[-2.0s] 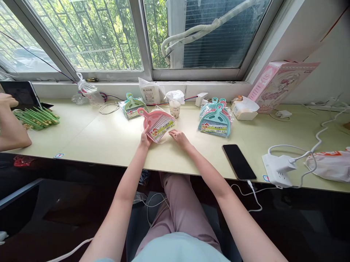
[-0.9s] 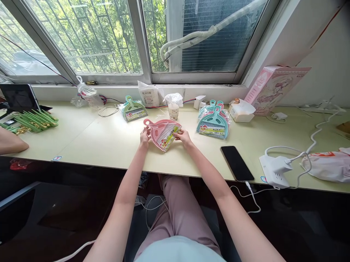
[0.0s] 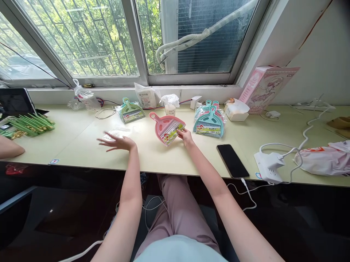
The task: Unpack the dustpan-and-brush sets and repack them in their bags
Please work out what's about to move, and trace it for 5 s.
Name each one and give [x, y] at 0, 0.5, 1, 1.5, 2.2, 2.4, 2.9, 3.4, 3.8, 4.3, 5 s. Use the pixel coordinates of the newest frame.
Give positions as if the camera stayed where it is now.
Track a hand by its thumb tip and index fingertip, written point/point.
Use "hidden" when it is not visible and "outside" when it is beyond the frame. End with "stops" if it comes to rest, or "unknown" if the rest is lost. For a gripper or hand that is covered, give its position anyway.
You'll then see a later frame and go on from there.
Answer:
pink dustpan: [167, 127] [160, 129] [152, 127] [165, 132] [163, 132] [160, 134] [158, 132] [138, 121] [152, 140] [151, 140] [147, 134]
pink hand brush: [167, 127] [160, 130] [151, 128] [166, 133] [165, 134] [163, 133] [162, 131] [166, 133] [176, 129] [177, 145] [170, 138]
yellow printed label card: [173, 134] [168, 136] [175, 136] [185, 144] [185, 144] [185, 144] [185, 144] [185, 144] [185, 144] hidden hidden
left hand: [128, 132]/[110, 129] [153, 130]/[153, 128] [143, 130]/[142, 127] [161, 140]/[161, 137] [157, 137]/[157, 131] [159, 135]/[156, 129] [157, 132]/[154, 126] [129, 122]/[125, 116] [147, 132]/[146, 134] [144, 131]/[145, 133] [141, 130]/[139, 126]
right hand: [175, 129]/[178, 129] [171, 133]/[172, 132] [175, 133]/[173, 129] [166, 133]/[169, 130] [166, 133]/[169, 131] [163, 134]/[166, 131] [163, 133]/[164, 132] [163, 133]/[165, 134] [178, 123]/[179, 127] [180, 133]/[181, 136] [174, 129]/[173, 129]

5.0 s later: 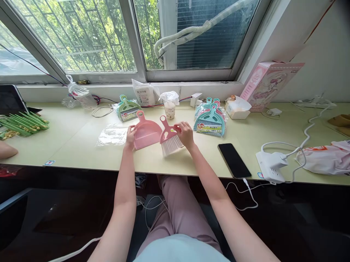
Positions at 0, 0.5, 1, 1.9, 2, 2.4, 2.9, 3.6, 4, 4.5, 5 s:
pink dustpan: [146, 133] [162, 139] [162, 140] [162, 141] [163, 141] [165, 148] [166, 148] [166, 150] [167, 150] [164, 144] [158, 132]
pink hand brush: [170, 138] [162, 139] [162, 140] [162, 141] [163, 141] [165, 148] [166, 148] [166, 150] [167, 150] [164, 144] [158, 133]
left hand: [139, 129]/[137, 126] [160, 138]/[161, 129] [157, 134]/[160, 128] [158, 135]/[160, 130] [158, 134]/[160, 130] [163, 139]/[166, 134] [163, 139]/[167, 135] [165, 141]/[168, 137] [164, 141]/[168, 135] [161, 137]/[163, 131] [155, 132]/[152, 125]
right hand: [174, 128]/[173, 128] [169, 130]/[169, 132] [167, 131]/[165, 129] [166, 132]/[166, 132] [165, 132]/[165, 132] [166, 133]/[167, 136] [167, 133]/[169, 138] [168, 131]/[168, 133] [169, 131]/[170, 133] [166, 137]/[166, 131] [173, 128]/[172, 128]

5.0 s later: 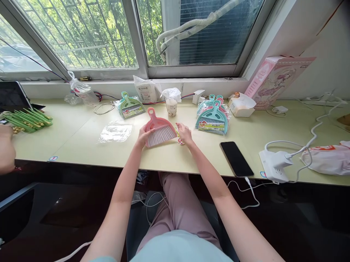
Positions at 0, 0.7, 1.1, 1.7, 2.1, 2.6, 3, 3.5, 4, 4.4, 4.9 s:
pink dustpan: [159, 130] [152, 124] [155, 124] [162, 126] [160, 126] [163, 126] [163, 125] [163, 127] [161, 132] [160, 132] [162, 124]
pink hand brush: [159, 130] [152, 125] [155, 125] [162, 127] [160, 127] [163, 127] [163, 125] [163, 128] [161, 132] [160, 132] [162, 124]
yellow printed label card: [180, 137] [179, 137] [171, 129] [167, 133] [166, 132] [168, 131] [169, 130] [168, 132] [168, 135] [166, 135] [167, 129]
clear plastic bag: [115, 133] [115, 133] [115, 133] [115, 133] [115, 133] [115, 133] [122, 131] [135, 135] [141, 129] [149, 120] [152, 112]
left hand: [156, 129]/[153, 122] [147, 125]/[143, 124] [152, 126]/[149, 121] [161, 133]/[155, 122] [161, 133]/[156, 121] [144, 124]/[140, 121] [147, 130]/[146, 127] [148, 132]/[148, 133] [141, 129]/[143, 124] [148, 127]/[150, 127] [135, 123]/[122, 120]
right hand: [175, 125]/[173, 125] [180, 140]/[179, 132] [171, 134]/[172, 133] [166, 135]/[168, 137] [166, 133]/[169, 136] [169, 131]/[170, 130] [170, 130]/[171, 129] [169, 131]/[170, 130] [169, 134]/[169, 133] [167, 134]/[167, 133] [169, 130]/[170, 129]

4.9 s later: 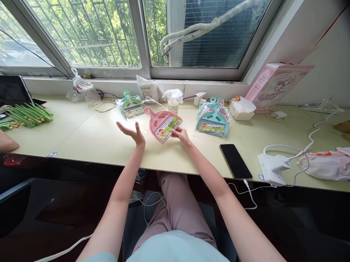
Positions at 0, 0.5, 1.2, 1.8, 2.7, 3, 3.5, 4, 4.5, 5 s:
pink dustpan: [164, 124] [164, 123] [164, 121] [171, 123] stops
pink hand brush: [164, 124] [164, 123] [164, 122] [171, 124] stops
clear plastic bag: [155, 111] [162, 117] [164, 119] [170, 123] stops
left hand: [137, 122]/[125, 118] [160, 130]/[159, 122] [162, 132]/[157, 120] [170, 135]/[168, 127] [165, 129]/[159, 123] [165, 128]/[159, 122] [168, 130]/[160, 121] stops
right hand: [170, 130]/[171, 130] [168, 129]/[171, 130] [171, 129]/[172, 129] [177, 127]/[178, 128] [173, 129]/[176, 128] [171, 131]/[174, 128] [172, 130]/[175, 128] [170, 131]/[176, 129] [178, 126]/[178, 127] [172, 131]/[175, 129]

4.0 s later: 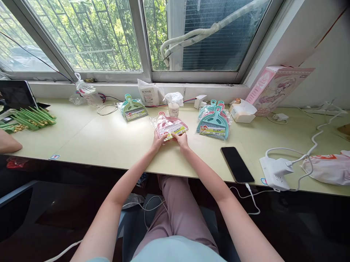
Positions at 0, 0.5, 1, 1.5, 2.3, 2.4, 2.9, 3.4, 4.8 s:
pink dustpan: [170, 127] [171, 126] [170, 126] [174, 124] [170, 124] [169, 124] [157, 127] [163, 128] [170, 129]
pink hand brush: [170, 128] [171, 127] [170, 127] [174, 124] [170, 124] [169, 125] [157, 126] [163, 127] [170, 129]
yellow printed label card: [173, 133] [175, 133] [174, 132] [178, 131] [173, 131] [173, 132] [163, 130] [167, 132] [170, 135]
clear plastic bag: [169, 127] [170, 126] [170, 126] [174, 125] [170, 127] [169, 127] [158, 127] [163, 128] [170, 130]
left hand: [167, 134]/[161, 126] [168, 134]/[163, 126] [168, 134]/[161, 126] [173, 143]/[177, 137] [168, 137]/[169, 132] [168, 138]/[168, 132] [155, 134]/[153, 129] [160, 138]/[160, 131] [163, 139]/[160, 126]
right hand: [171, 133]/[177, 132] [179, 129]/[179, 129] [173, 134]/[176, 132] [176, 131]/[179, 129] [173, 133]/[175, 132] [172, 133]/[174, 132] [175, 133]/[172, 130] [176, 129]/[176, 129] [178, 131]/[179, 130]

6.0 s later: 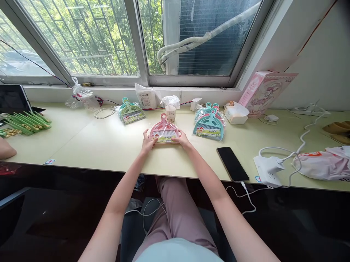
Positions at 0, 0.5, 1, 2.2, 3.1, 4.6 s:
pink dustpan: [164, 131] [164, 131] [163, 129] [208, 118] [207, 124] [209, 131]
pink hand brush: [164, 131] [164, 131] [163, 130] [208, 119] [207, 125] [209, 132]
yellow printed label card: [165, 139] [165, 139] [163, 139] [204, 129] [204, 132] [207, 140]
clear plastic bag: [164, 132] [164, 132] [163, 131] [208, 121] [207, 125] [209, 133]
left hand: [159, 138]/[148, 129] [155, 136]/[153, 134] [152, 137]/[150, 134] [155, 136]/[156, 133] [155, 135]/[158, 137] [137, 130]/[133, 122]
right hand: [170, 138]/[175, 130] [172, 137]/[173, 132] [170, 138]/[172, 131] [214, 128]/[216, 125] [214, 132]/[216, 128] [184, 132]/[178, 128]

